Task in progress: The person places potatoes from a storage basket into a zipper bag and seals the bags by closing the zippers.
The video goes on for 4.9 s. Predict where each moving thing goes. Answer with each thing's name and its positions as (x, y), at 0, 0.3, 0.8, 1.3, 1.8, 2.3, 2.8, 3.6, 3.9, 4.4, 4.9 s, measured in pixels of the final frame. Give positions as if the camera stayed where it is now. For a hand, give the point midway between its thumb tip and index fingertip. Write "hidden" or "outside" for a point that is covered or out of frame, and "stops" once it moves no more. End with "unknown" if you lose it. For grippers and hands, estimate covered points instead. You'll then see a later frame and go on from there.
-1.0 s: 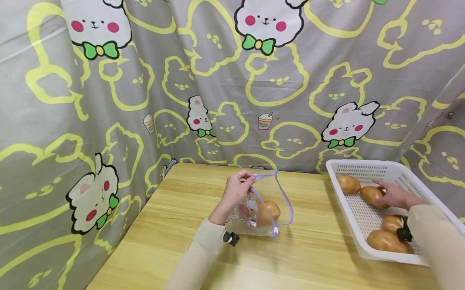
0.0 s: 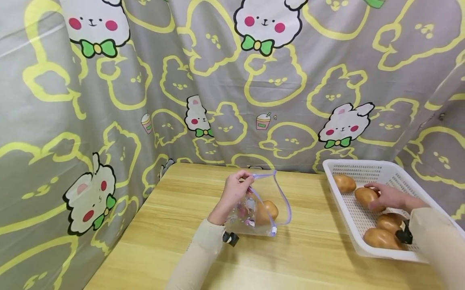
brown potato: (369, 199) (368, 193) (356, 187) (335, 192) (317, 198) (300, 206) (290, 212) (280, 213) (276, 214) stops
right hand: (369, 199) (367, 194) (356, 188) (335, 192) (317, 200) (297, 206) (288, 211) (284, 211) (285, 209) (293, 204) (316, 188)

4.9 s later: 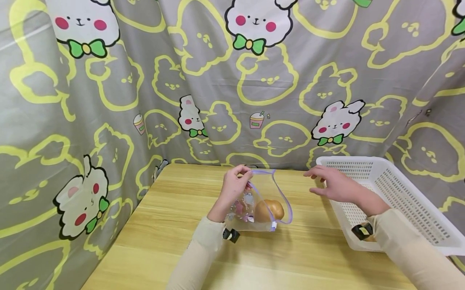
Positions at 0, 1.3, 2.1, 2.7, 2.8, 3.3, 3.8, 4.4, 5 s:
brown potato: hidden (336, 179) (336, 179) (336, 181) (336, 181) (338, 183) (342, 186) (346, 182) (343, 178)
right hand: (309, 185) (338, 177) (336, 179) (338, 181) (338, 181) (338, 184) (342, 187) (346, 182) (341, 178)

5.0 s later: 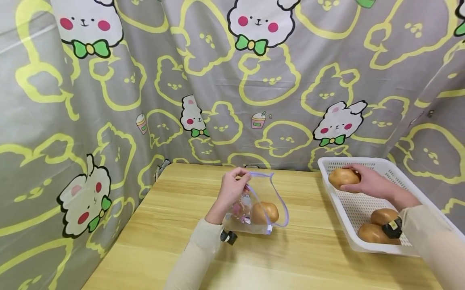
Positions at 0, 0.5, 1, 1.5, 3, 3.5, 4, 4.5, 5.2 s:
brown potato: (344, 179) (325, 182) (310, 190) (299, 196) (280, 205) (276, 206) (266, 207) stops
right hand: (343, 179) (323, 182) (307, 187) (297, 195) (280, 205) (277, 206) (281, 203) (304, 203) (363, 215)

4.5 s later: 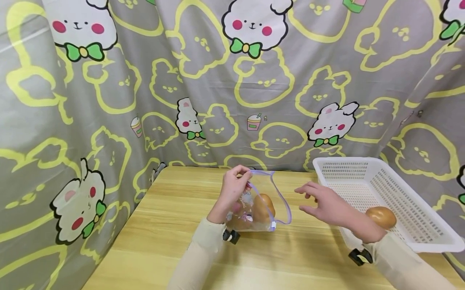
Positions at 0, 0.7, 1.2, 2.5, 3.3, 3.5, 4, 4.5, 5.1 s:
brown potato: (373, 232) (373, 232) (372, 232) (368, 229) (367, 218) (368, 215) (368, 209) (356, 202) (328, 198)
right hand: (300, 202) (358, 213) (369, 221) (368, 225) (366, 219) (366, 216) (367, 209) (355, 205) (327, 199)

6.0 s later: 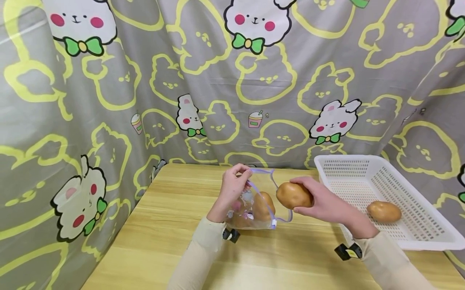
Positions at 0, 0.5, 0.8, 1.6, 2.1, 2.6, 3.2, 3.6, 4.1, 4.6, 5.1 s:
brown potato: (294, 196) (281, 196) (278, 196) (270, 195) (268, 193) (267, 193) (265, 195) (263, 198) (262, 208) stops
right hand: (293, 197) (281, 197) (275, 199) (269, 196) (266, 196) (270, 193) (268, 196) (271, 197) (273, 198) (285, 197) (330, 187)

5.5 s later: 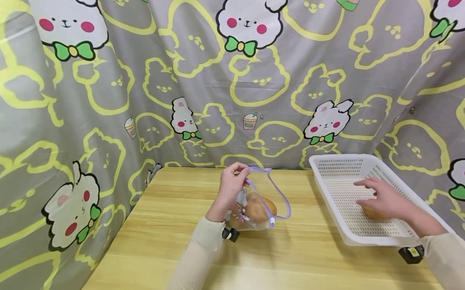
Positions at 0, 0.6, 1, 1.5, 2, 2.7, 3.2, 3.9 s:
brown potato: (377, 212) (377, 212) (378, 211) (377, 210) (375, 213) (376, 218) (379, 206) (358, 193)
right hand: (359, 195) (379, 207) (381, 211) (380, 211) (379, 212) (379, 218) (380, 208) (360, 192)

